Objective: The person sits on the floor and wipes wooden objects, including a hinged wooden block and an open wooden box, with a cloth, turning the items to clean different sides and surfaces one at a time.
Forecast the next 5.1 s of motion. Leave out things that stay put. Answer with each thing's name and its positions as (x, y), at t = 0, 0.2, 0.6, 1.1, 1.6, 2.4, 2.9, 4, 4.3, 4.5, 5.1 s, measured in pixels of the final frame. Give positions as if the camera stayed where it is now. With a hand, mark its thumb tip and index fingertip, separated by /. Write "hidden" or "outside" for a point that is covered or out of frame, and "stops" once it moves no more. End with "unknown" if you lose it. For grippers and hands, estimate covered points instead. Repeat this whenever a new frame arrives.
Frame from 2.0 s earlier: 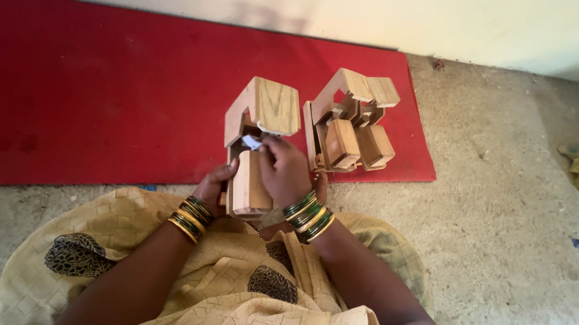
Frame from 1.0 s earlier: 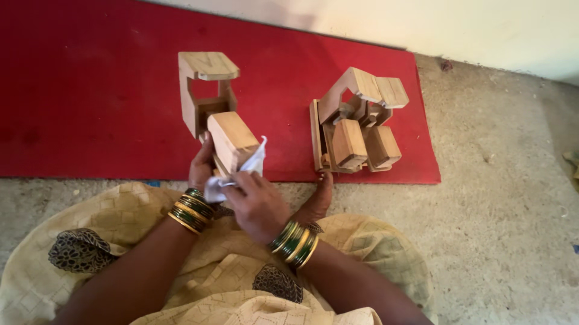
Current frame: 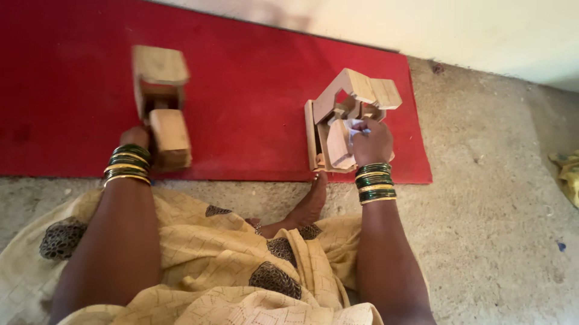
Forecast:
wooden toy tractor: (163, 108) (153, 108) stops
wooden toy tractor: (341, 117) (342, 117) (340, 114) (289, 114) (250, 150) (256, 142) (255, 141) (257, 135) (251, 130) (237, 124) (235, 122)
small white cloth: (356, 128) (350, 127) (332, 125) (305, 123) (299, 147) (263, 152) (250, 169) (278, 161) (269, 179) (262, 191) (227, 188)
left hand: (152, 121)/(152, 126) (138, 119)/(139, 125) (154, 110)/(135, 115) (224, 125)/(189, 102) (228, 167)/(256, 170) (237, 156)/(260, 164) (234, 155)/(257, 166) (233, 155)/(263, 160) (229, 150)/(256, 152) (220, 145)/(246, 144) (222, 143)/(248, 145)
right hand: (356, 132)/(354, 126) (335, 138)/(357, 120) (329, 135)/(354, 112) (286, 130)/(300, 113) (312, 142)/(308, 126) (278, 167)/(271, 145) (260, 177)/(246, 168) (274, 153)/(270, 144) (269, 163)/(267, 154) (269, 182)/(266, 176) (231, 201)/(231, 188)

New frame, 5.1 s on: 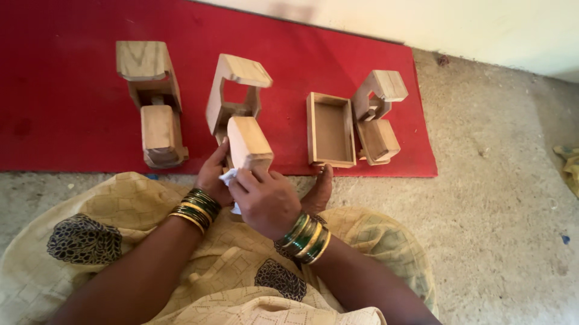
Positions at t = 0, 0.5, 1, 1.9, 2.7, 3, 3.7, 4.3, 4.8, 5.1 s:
wooden toy tractor: (239, 116) (273, 144) (273, 144) (278, 145) (270, 126) (271, 128) (274, 132) (286, 151) (282, 144) (281, 146)
small white cloth: (232, 182) (258, 156) (254, 145) (245, 148) (275, 126) (271, 127) (271, 120) (276, 144) (277, 130) (289, 134)
left hand: (225, 137)/(251, 140) (245, 151)/(250, 142) (242, 149)/(246, 140) (245, 148)/(259, 159) (238, 139)/(267, 147) (239, 142)/(266, 152) (241, 144)/(271, 158) (254, 156)/(277, 170) (252, 153)/(275, 168) (250, 154)/(271, 168)
right hand: (236, 196)/(235, 183) (258, 151)/(261, 144) (262, 150)/(263, 144) (257, 148)/(253, 145) (281, 162)/(282, 126) (277, 152)/(281, 127) (273, 151)/(272, 125) (266, 152)/(276, 147) (271, 140)/(284, 125) (272, 139)/(294, 151)

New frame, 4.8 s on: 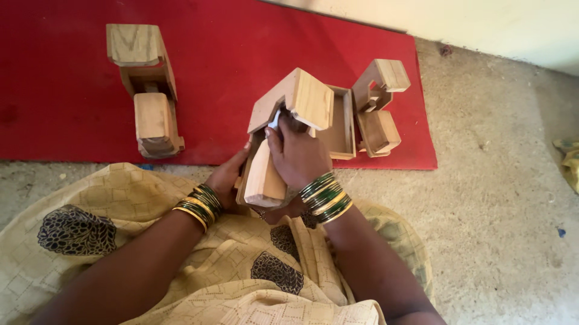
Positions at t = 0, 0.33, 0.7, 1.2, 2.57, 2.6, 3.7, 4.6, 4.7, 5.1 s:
wooden toy tractor: (280, 135) (279, 137) (280, 133) (282, 130) (274, 125) (272, 124) (277, 126) (272, 124) (269, 122) (262, 121)
small white cloth: (276, 120) (288, 124) (291, 123) (283, 123) (268, 127) (268, 126) (257, 132) (289, 159) (290, 142) (293, 142)
left hand: (250, 144)/(273, 159) (248, 145)/(269, 159) (248, 144)/(270, 156) (251, 144)/(277, 153) (244, 139)/(271, 149) stops
right hand: (269, 130)/(283, 115) (270, 130)/(292, 142) (277, 127)/(288, 152) (291, 133)/(290, 120) (288, 123)/(295, 149) (288, 123)/(297, 151) (283, 131)/(273, 149) (294, 150)/(290, 137) (283, 157)/(280, 139) (291, 142)/(293, 133)

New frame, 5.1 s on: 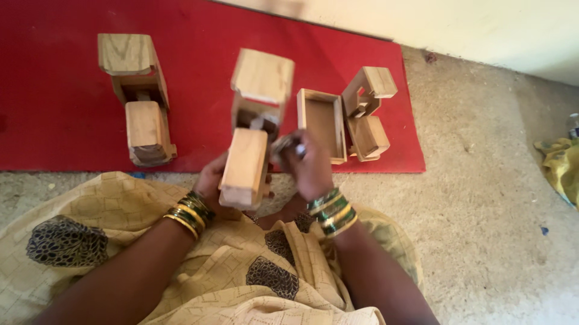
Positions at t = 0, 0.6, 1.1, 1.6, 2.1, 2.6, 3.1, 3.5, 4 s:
wooden toy tractor: (138, 97) (138, 97) (138, 97) (138, 97) (138, 97) (138, 97) (134, 96) (123, 96) (123, 96)
wooden toy tractor: (254, 127) (268, 141) (264, 148) (258, 147) (209, 101) (193, 104) (196, 102) (196, 102) (174, 100)
small white cloth: (285, 148) (306, 130) (319, 102) (314, 134) (293, 164) (275, 173) (268, 177) (264, 185) (262, 192)
left hand: (232, 149)/(263, 156) (240, 157)/(269, 165) (238, 163)/(261, 168) (236, 163)/(254, 168) (197, 109)/(207, 108) (196, 113)/(194, 102) (148, 141)/(133, 102) (165, 133)/(147, 95) (187, 142)/(190, 113)
right hand: (283, 148)/(285, 139) (306, 128)/(310, 117) (317, 109)/(319, 95) (319, 127)/(315, 120) (296, 138)/(291, 143) (269, 149)/(277, 160) (262, 156)/(268, 168) (252, 164)/(264, 175) (248, 173)/(259, 179)

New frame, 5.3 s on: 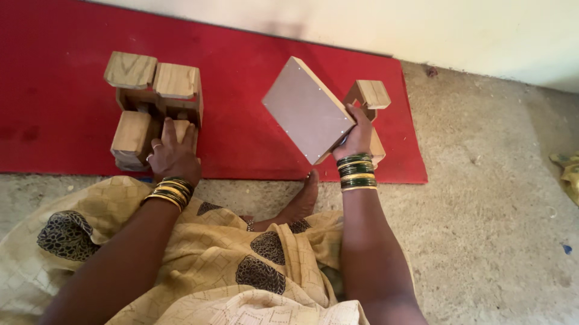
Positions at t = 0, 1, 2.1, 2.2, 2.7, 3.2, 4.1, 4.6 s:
open wooden box: (308, 110) (255, 170) (268, 152) (268, 161) (241, 157) (247, 164) (255, 166) (248, 159)
small white cloth: hidden (300, 149) hidden hidden (288, 160) (278, 152) (261, 140) (263, 154)
left hand: (198, 162)/(191, 124) (239, 185)/(224, 165) (218, 152)/(230, 154) (220, 154)/(242, 161) (238, 171)/(222, 139) (237, 165)/(232, 146) (240, 166)/(234, 144) (222, 152)/(224, 134)
right hand: (354, 108)/(346, 106) (311, 139)/(311, 133) (319, 126)/(316, 141) (278, 150)/(280, 155) (292, 144)/(293, 150) (268, 172)/(265, 165) (267, 159)/(259, 143) (272, 161)/(266, 152)

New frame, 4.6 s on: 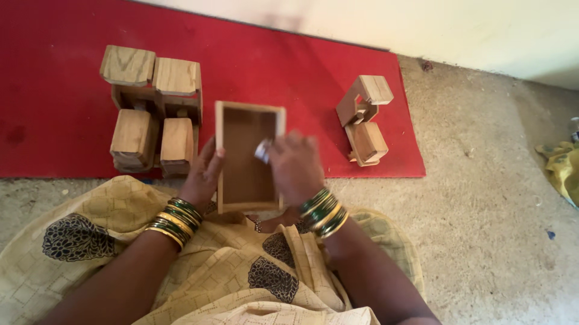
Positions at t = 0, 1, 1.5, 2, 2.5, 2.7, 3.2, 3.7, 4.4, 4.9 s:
open wooden box: (250, 157) (236, 150) (233, 140) (225, 129) (264, 162) (266, 167) (255, 145) (166, 127) (156, 126) (239, 163)
small white cloth: (264, 151) (266, 162) (250, 165) (279, 151) (311, 128) (281, 137) (287, 149) (292, 158) (292, 158) (283, 190)
left hand: (223, 150)/(222, 131) (203, 145)/(220, 153) (200, 143)/(226, 147) (194, 136)/(218, 136) (248, 174)/(240, 141) (249, 184)/(245, 149) (223, 146)/(224, 132) (168, 145)/(138, 155) (160, 141)/(105, 144) (219, 156)/(200, 131)
right hand: (274, 158)/(267, 149) (263, 160)/(270, 153) (255, 177)/(254, 166) (282, 152)/(282, 146) (318, 122)/(318, 110) (292, 141)/(278, 129) (290, 155)/(280, 149) (297, 147)/(287, 145) (296, 137)/(287, 144) (264, 173)/(263, 172)

